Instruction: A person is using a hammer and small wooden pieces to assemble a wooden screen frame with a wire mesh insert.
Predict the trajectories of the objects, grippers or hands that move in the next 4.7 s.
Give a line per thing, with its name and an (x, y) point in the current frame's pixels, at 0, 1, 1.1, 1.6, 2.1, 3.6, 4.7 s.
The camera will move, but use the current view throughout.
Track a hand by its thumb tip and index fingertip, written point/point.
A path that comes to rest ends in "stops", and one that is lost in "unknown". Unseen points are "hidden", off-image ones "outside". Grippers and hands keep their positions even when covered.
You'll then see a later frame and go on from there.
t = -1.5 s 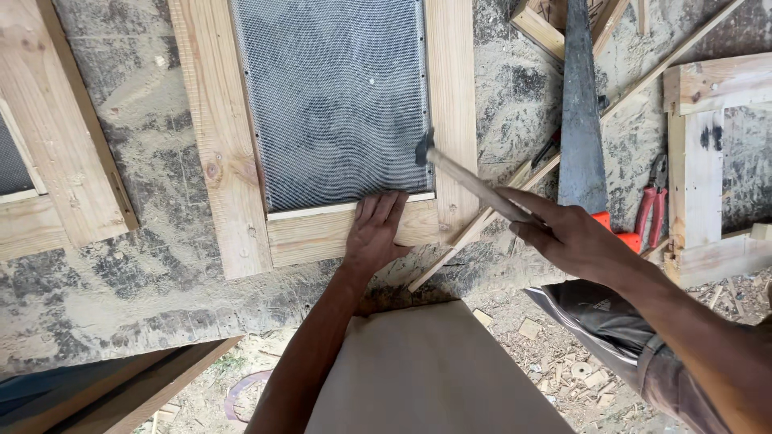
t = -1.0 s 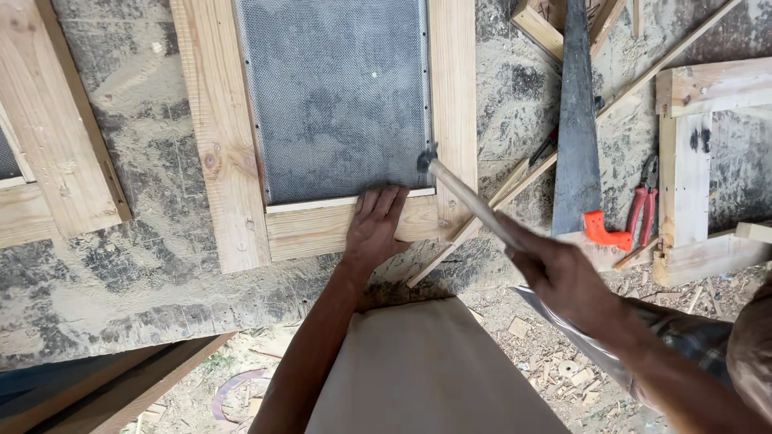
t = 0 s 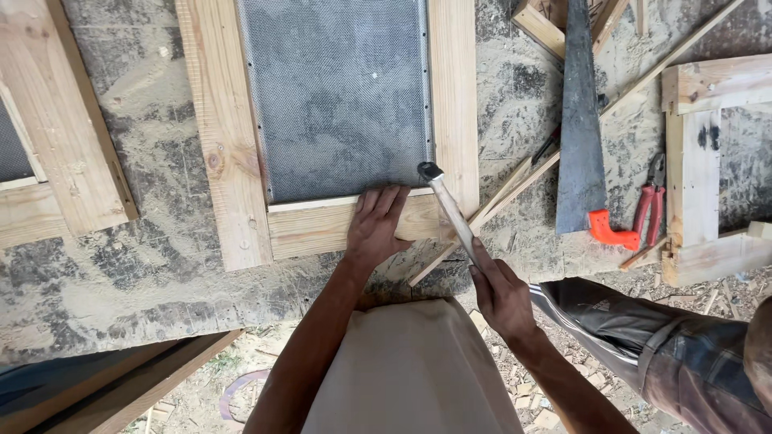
wooden-handled hammer: (461, 225) (467, 220) (470, 219) (462, 223) (462, 226) (490, 185) (485, 209)
right hand: (478, 272)/(475, 246) (480, 270)/(479, 242) (482, 270)/(484, 243) (475, 272)/(473, 250) (474, 270)/(474, 242) (517, 220)/(495, 185) (498, 232)/(463, 199)

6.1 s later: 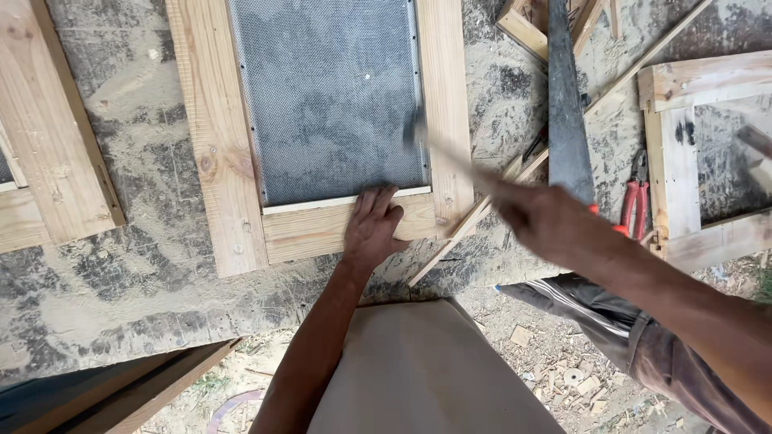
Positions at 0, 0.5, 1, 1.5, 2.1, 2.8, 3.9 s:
wooden-handled hammer: (482, 177) (483, 197) (494, 173) (492, 154) (477, 206) (494, 152) (493, 206)
right hand: (506, 215)/(470, 174) (504, 217)/(481, 191) (514, 200)/(490, 167) (516, 193)/(498, 143) (497, 227)/(473, 197) (514, 189)/(493, 139) (507, 218)/(485, 195)

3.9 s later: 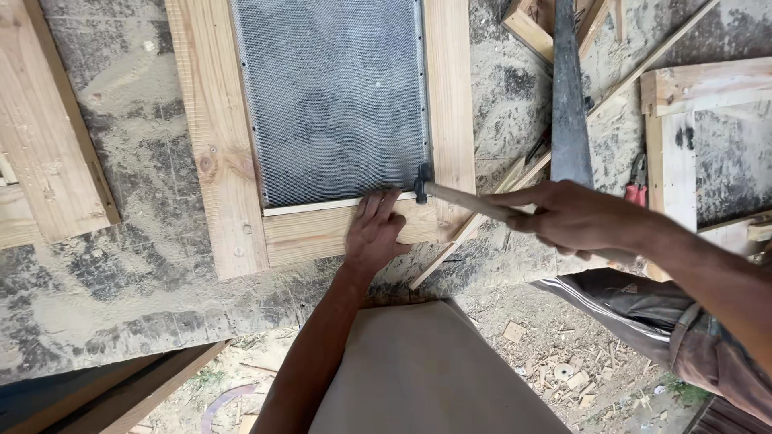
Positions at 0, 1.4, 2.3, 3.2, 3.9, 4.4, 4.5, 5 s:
wooden-handled hammer: (497, 211) (501, 170) (513, 152) (512, 154) (511, 163) stops
left hand: (409, 252)/(391, 226) (410, 251)/(390, 229) (411, 252)/(392, 230) (405, 231)/(392, 217) (392, 247)/(377, 236) (370, 249)/(360, 242) (369, 249)/(358, 241) (364, 248)/(355, 243)
right hand: (513, 226)/(490, 201) (530, 183)/(498, 156) (540, 167)/(512, 137) (514, 180)/(524, 162) (568, 33)/outside (555, 19)/(559, 11) (553, 25)/(555, 15) (524, 20)/(551, 13)

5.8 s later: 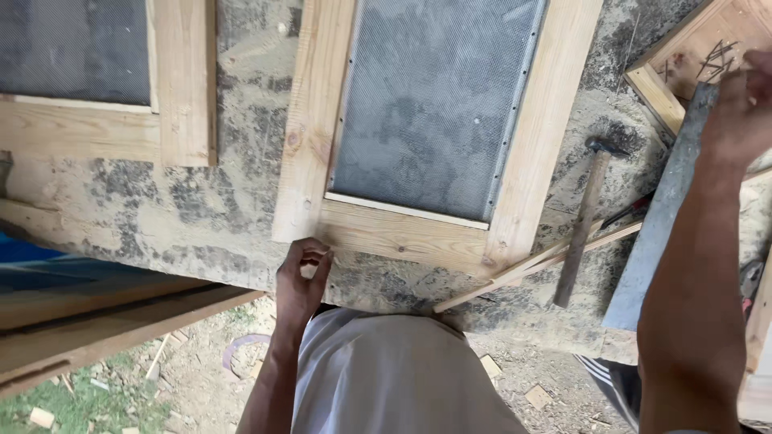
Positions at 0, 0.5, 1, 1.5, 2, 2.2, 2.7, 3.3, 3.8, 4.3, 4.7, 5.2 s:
small metal nail: hidden hidden (338, 235) (342, 237) (339, 241) (345, 239) (359, 245) (372, 207) (390, 199) (395, 206) (428, 233) hidden
left hand: (330, 255)/(323, 251) (346, 220)/(347, 202) (337, 240)/(339, 230) (341, 241)/(344, 229) (338, 236)/(337, 224) (344, 239)/(338, 233) (358, 249)/(361, 244) (371, 207)/(375, 200) (390, 194)/(394, 184) (395, 202)/(397, 192) (431, 235)/(432, 226) (415, 251)/(413, 249)
right hand: (741, 75)/(751, 53) (433, 212)/(429, 195) (337, 237)/(338, 227) (343, 240)/(341, 231) (346, 245)/(342, 233) (342, 251)/(348, 238) (357, 247)/(361, 245) (381, 267)/(382, 252) (393, 276)/(394, 261) (398, 264)/(400, 241) (437, 240)/(430, 238) (714, 87)/(720, 64)

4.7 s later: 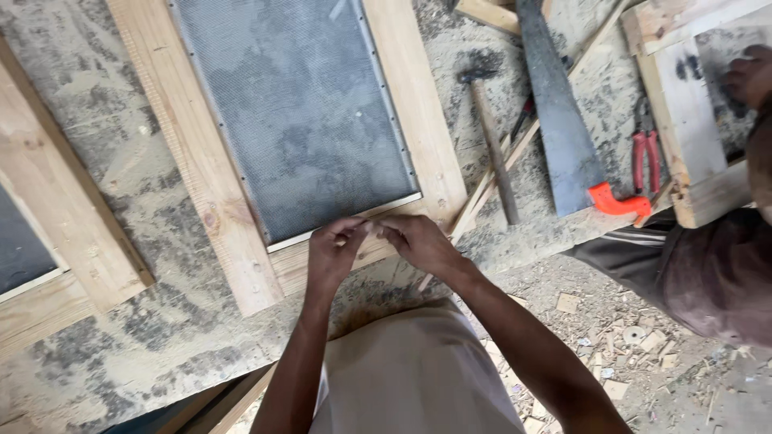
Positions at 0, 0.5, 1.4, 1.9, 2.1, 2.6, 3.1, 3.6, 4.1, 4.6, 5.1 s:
wooden-handled hammer: (493, 145) (493, 145) (493, 145) (493, 145) (493, 145) (490, 142) (485, 146) (426, 228) (422, 214) (414, 187) (409, 193)
small metal nail: hidden hidden hidden (349, 255) (324, 236) (339, 209) (336, 208) (342, 207) (345, 211) stops
left hand: (373, 226)/(370, 219) (372, 248)/(370, 247) (313, 187)/(314, 187) (347, 251)/(348, 239) (327, 239)/(324, 231) (338, 208)/(336, 199) (337, 206)/(334, 199) (340, 207)/(338, 199) (344, 214)/(343, 207) stops
right hand: (380, 228)/(373, 230) outside outside (347, 267)/(350, 240) (387, 240)/(381, 209) (488, 169)/(502, 140) (477, 161)/(483, 159) (424, 250)/(425, 233) (413, 227)/(387, 196) (403, 200)/(370, 172) (397, 208)/(372, 189)

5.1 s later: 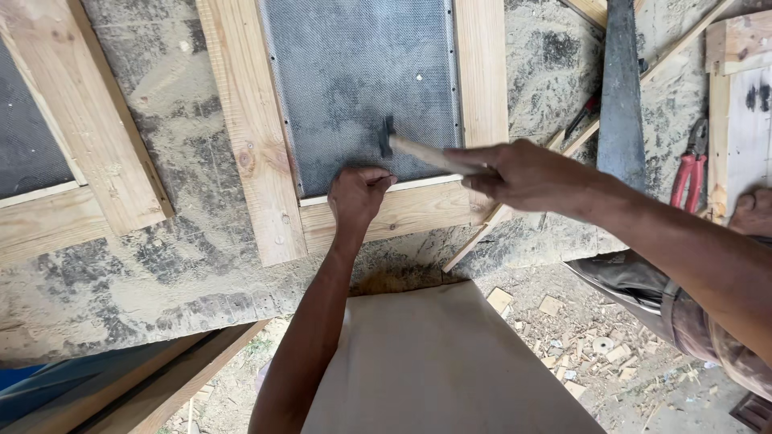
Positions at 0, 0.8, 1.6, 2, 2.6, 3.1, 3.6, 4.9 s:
wooden-handled hammer: (478, 172) (477, 178) (484, 187) (483, 171) (476, 177) (480, 195) (478, 157) (485, 163)
left hand: (390, 183)/(388, 174) (392, 183)/(391, 173) (393, 183)/(391, 174) (393, 181)/(392, 174) (390, 182)/(390, 174) (391, 181)/(391, 175) (392, 180)/(390, 173) (389, 243)/(378, 189)
right hand: (475, 186)/(446, 161) (472, 195)/(439, 165) (481, 199)/(452, 164) (475, 182)/(447, 146) (470, 192)/(444, 160) (471, 206)/(446, 174) (474, 173)/(452, 129) (491, 186)/(459, 139)

